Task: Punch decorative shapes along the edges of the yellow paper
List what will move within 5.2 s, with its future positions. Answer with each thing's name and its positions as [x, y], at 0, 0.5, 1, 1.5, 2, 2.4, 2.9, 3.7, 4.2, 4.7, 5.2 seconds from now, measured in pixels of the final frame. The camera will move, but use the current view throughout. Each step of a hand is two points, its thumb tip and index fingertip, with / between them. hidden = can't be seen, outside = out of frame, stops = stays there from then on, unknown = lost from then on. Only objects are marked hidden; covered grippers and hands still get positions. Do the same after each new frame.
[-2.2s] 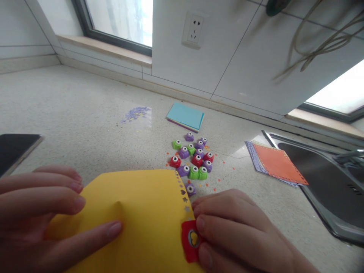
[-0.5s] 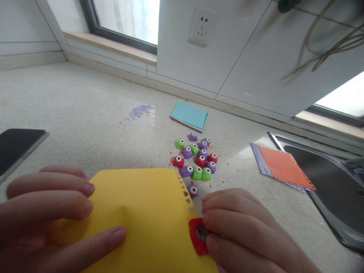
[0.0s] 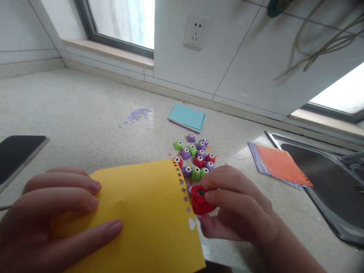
yellow paper sheet: [135, 220] [124, 199] [137, 189] [135, 185] [139, 189] [140, 189] [140, 191] stops
red craft punch: [201, 199] [218, 144] [219, 144] [219, 148] [219, 144] [218, 147] stops
left hand: [102, 205]/[101, 222] [107, 183]/[106, 174] [125, 173]/[127, 168] [128, 170]/[130, 163] [135, 176]/[137, 168] [134, 174]/[139, 166] [135, 175]/[141, 165] [135, 177]/[142, 166] stops
right hand: [201, 213]/[204, 201] [217, 151]/[222, 142] [218, 146]/[222, 144] [222, 146]/[222, 150] [221, 140]/[219, 139] [212, 145]/[209, 146] [215, 154]/[212, 154] [216, 155]/[214, 157] [217, 156]/[214, 157] [216, 156]/[215, 157] [215, 171]/[216, 169]

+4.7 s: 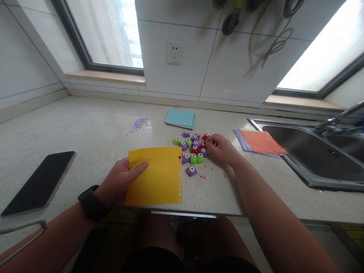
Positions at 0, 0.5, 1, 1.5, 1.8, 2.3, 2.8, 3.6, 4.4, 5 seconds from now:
yellow paper sheet: [155, 176] [155, 176] [155, 176] [155, 177] [155, 178] [156, 180] [156, 180] [156, 180] [158, 178] [164, 181]
green craft punch: [200, 159] [200, 159] [198, 153] [202, 147] [204, 141] [192, 148] [190, 151] [190, 152] [189, 152] [193, 157]
left hand: [150, 164]/[153, 159] [151, 165]/[153, 160] [151, 165]/[154, 161] [152, 164]/[155, 161] [151, 165]/[154, 163] [152, 166]/[153, 165] [151, 167]/[153, 166] [152, 167]/[151, 167] [154, 166]/[154, 166] [162, 167]/[162, 164]
right hand: [207, 143]/[206, 145] [206, 153]/[207, 152] [201, 156]/[197, 150] [205, 152]/[202, 148] [202, 146]/[205, 138] [192, 150]/[191, 144] [191, 151]/[187, 148] [191, 152]/[189, 149] [189, 152]/[186, 150] [192, 158]/[188, 158]

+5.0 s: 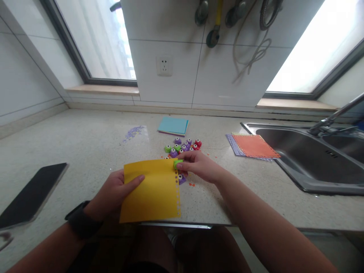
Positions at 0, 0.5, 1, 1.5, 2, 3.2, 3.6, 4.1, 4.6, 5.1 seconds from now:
yellow paper sheet: [150, 190] [159, 180] [154, 184] [152, 186] [153, 189] stops
green craft punch: [178, 165] [186, 160] [183, 162] [184, 167] [183, 168] [181, 169] [181, 170] [182, 170] [181, 170] [185, 163]
left hand: [147, 176]/[149, 173] [158, 166]/[161, 165] [155, 166]/[159, 166] [154, 166]/[159, 166] [155, 167]/[160, 166] [155, 170]/[161, 170] stops
right hand: [176, 166]/[174, 166] [186, 160]/[187, 162] [183, 164]/[183, 165] [183, 166]/[186, 170] [181, 167]/[186, 170] [179, 168]/[187, 171] [180, 170]/[186, 172] [180, 170]/[186, 172] [179, 171]/[186, 172] [184, 161]/[189, 165]

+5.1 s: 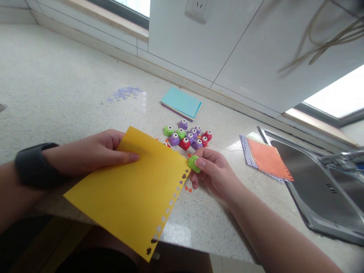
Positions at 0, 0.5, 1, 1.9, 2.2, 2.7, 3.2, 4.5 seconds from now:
yellow paper sheet: [132, 190] [134, 190] [134, 190] [133, 188] [134, 185] [131, 131] [134, 134] [133, 133]
green craft punch: [195, 163] [205, 154] [202, 156] [205, 156] [212, 160] stops
left hand: [143, 159]/[152, 160] [141, 159]/[151, 160] [140, 163]/[151, 160] [139, 162]/[151, 158] [139, 159]/[149, 157] [125, 127]/[135, 117] [127, 128]/[137, 117] [128, 128]/[138, 116]
right hand: [194, 160]/[197, 165] [203, 149]/[208, 159] [201, 155]/[203, 159] [211, 152]/[209, 151] [208, 146]/[206, 139] [201, 142]/[200, 127] [176, 143]/[176, 134] [195, 139]/[193, 130]

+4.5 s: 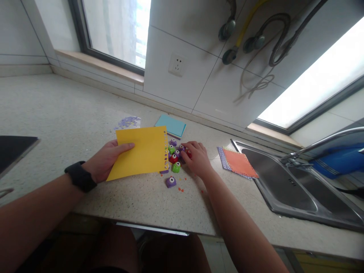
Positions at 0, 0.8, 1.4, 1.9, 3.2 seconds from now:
yellow paper sheet: [139, 152] [144, 169] [148, 179] [146, 185] [145, 182]
purple craft punch: [173, 143] [176, 139] [191, 152] [189, 157] [185, 160]
left hand: [138, 148]/[142, 140] [143, 156]/[148, 152] [148, 162]/[152, 162] [146, 164]/[146, 167] [148, 167]/[144, 171]
right hand: [182, 152]/[180, 146] [174, 142]/[174, 140] [194, 152]/[191, 149] [189, 162]/[187, 157] [184, 160]/[181, 159]

